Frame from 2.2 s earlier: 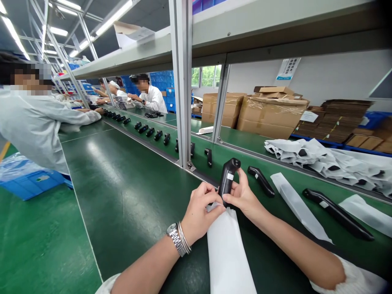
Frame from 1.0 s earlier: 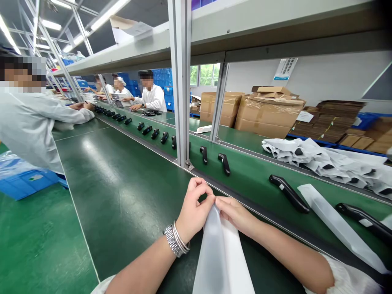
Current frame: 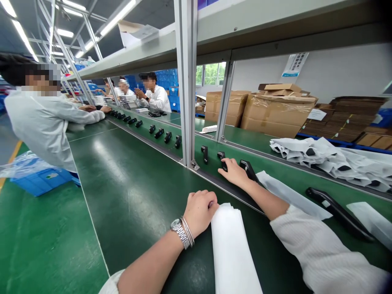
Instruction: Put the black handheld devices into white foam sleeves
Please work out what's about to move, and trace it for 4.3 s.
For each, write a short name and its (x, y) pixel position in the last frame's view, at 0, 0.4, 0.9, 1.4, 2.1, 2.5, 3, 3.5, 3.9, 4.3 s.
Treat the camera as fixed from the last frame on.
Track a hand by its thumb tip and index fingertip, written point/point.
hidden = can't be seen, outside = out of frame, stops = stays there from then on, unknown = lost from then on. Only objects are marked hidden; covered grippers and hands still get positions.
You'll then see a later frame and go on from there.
black handheld device: (222, 160) (224, 161) (235, 179) (231, 247) hidden hidden hidden hidden hidden hidden
white foam sleeve: (233, 249) (231, 243) (234, 248) (231, 245) outside stops
black handheld device: (177, 138) (177, 138) (177, 138) (177, 138) (177, 138) (177, 138) (177, 138) (177, 138) (177, 138) (250, 166)
left hand: (214, 205)/(213, 209) (217, 199)/(218, 207) (227, 205)/(226, 208) (216, 191)/(217, 197) (217, 198)/(221, 197) (219, 199)/(223, 198) (220, 202)/(224, 201) (220, 202)/(226, 200) (220, 209)/(216, 208) (221, 201)/(219, 210)
right hand: (221, 169)/(222, 163) (226, 165)/(227, 156) (231, 189)/(242, 163) (222, 208)/(217, 214) (232, 181)/(225, 176) (230, 191)/(224, 193) (230, 193)/(223, 196) (229, 193)/(223, 197) (239, 177)/(235, 171) (246, 169)/(250, 158)

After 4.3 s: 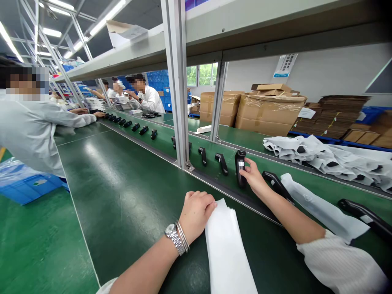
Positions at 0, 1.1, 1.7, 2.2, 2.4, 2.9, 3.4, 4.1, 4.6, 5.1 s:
black handheld device: (240, 167) (230, 206) (265, 239) hidden hidden hidden hidden hidden hidden hidden
white foam sleeve: (227, 247) (232, 256) (249, 229) (378, 216) stops
black handheld device: (203, 155) (203, 155) (203, 155) (203, 155) (242, 169) (239, 190) (301, 283) (277, 206) (231, 191) (276, 200)
white foam sleeve: hidden hidden hidden (230, 252) (230, 252) (231, 251) (231, 255) (233, 261) (233, 260) (278, 202)
left hand: (215, 203)/(214, 212) (224, 207)/(222, 211) (213, 194)/(212, 201) (214, 211)/(212, 206) (214, 208)/(213, 211) (215, 201)/(215, 211) (214, 202)/(217, 210) (220, 205)/(220, 211) (225, 210)/(226, 214) (213, 200)/(210, 203)
right hand: (240, 169)/(244, 158) (221, 194)/(215, 186) (233, 180)/(229, 189) (243, 176)/(242, 169) (244, 177)/(242, 167) (239, 173)/(243, 153) (252, 226)/(246, 210) (277, 189)/(277, 173) (232, 183)/(229, 173) (267, 168)/(263, 175)

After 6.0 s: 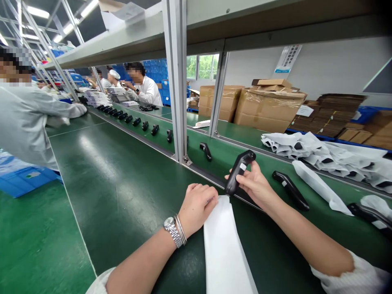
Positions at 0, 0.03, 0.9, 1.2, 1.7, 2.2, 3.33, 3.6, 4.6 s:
black handheld device: (239, 171) (239, 173) (234, 225) hidden hidden hidden hidden hidden hidden
white foam sleeve: (225, 247) (226, 247) (235, 223) (266, 175) (276, 186) stops
black handheld device: (168, 131) (168, 131) (168, 131) (168, 131) (204, 151) (210, 150) (214, 240) (226, 222) hidden
white foam sleeve: hidden hidden hidden (223, 246) (220, 241) (217, 234) (218, 243) (231, 220) (275, 181)
left hand: (216, 199)/(215, 204) (217, 200)/(216, 205) (210, 189)/(210, 193) (210, 195)/(211, 197) (208, 201)/(206, 208) (208, 193)/(210, 201) (210, 190)/(208, 197) (204, 184)/(203, 192) (211, 198)/(213, 201)
right hand: (237, 175)/(244, 156) (236, 176)/(244, 156) (229, 178)/(224, 182) (259, 156)/(255, 157) (208, 166)/(207, 160) (212, 154)/(215, 146) (211, 200)/(205, 198) (216, 184)/(213, 191) (222, 180)/(218, 182)

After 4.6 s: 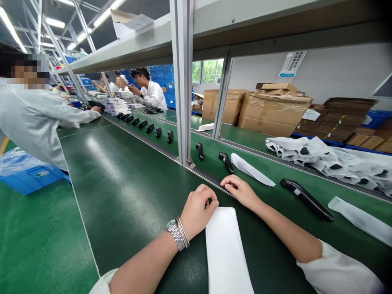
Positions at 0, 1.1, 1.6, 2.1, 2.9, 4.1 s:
left hand: (214, 202)/(216, 205) (216, 208)/(218, 211) (217, 208)/(218, 212) (217, 209)/(218, 213) (218, 212)/(220, 215) (219, 215)/(222, 217)

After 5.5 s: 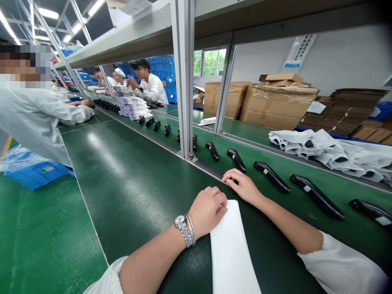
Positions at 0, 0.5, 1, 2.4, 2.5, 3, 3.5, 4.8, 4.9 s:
black handheld device: (236, 159) (236, 159) (236, 159) (383, 177) (365, 168) (268, 161) (286, 221) hidden hidden
white foam sleeve: (232, 247) (232, 247) (232, 247) (242, 232) (243, 238) (243, 240) (252, 224) outside outside
black handheld device: (195, 142) (195, 142) (195, 142) (195, 142) (195, 142) (195, 142) (195, 142) (230, 215) (233, 234)
left hand: (222, 207)/(225, 209) (222, 207)/(225, 209) (222, 208)/(225, 209) (219, 193)/(213, 198) (220, 200)/(214, 195) (225, 196)/(224, 200) (218, 181)/(214, 187) (230, 192)/(228, 198) (226, 186)/(224, 192)
right hand: (229, 180)/(223, 183) (229, 180)/(223, 183) (228, 180)/(223, 183) (356, 175)/(369, 159) (344, 162)/(366, 150) (248, 160)/(259, 146) (227, 192)/(222, 198) (234, 185)/(225, 186) (226, 198)/(222, 206)

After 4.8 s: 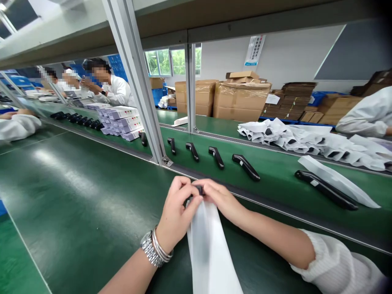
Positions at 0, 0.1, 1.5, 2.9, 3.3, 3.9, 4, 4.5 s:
black handheld device: (200, 220) (202, 242) hidden hidden hidden hidden hidden hidden
white foam sleeve: (208, 247) (206, 246) (389, 184) stops
black handheld device: (216, 157) (216, 157) (196, 240) hidden hidden hidden hidden hidden
white foam sleeve: hidden hidden (199, 248) (312, 170) stops
black handheld device: (172, 145) (172, 145) (172, 145) (210, 170) (218, 165) (204, 235) (203, 234) hidden
white foam sleeve: hidden hidden hidden hidden (215, 224) (206, 236) (204, 233) (255, 161)
right hand: (202, 187)/(196, 190) (194, 204)/(193, 212) (196, 191)/(189, 193) (211, 182)/(216, 149) (210, 174)/(224, 143) (190, 199)/(189, 206) (196, 189)/(193, 195) (213, 156)/(211, 150)

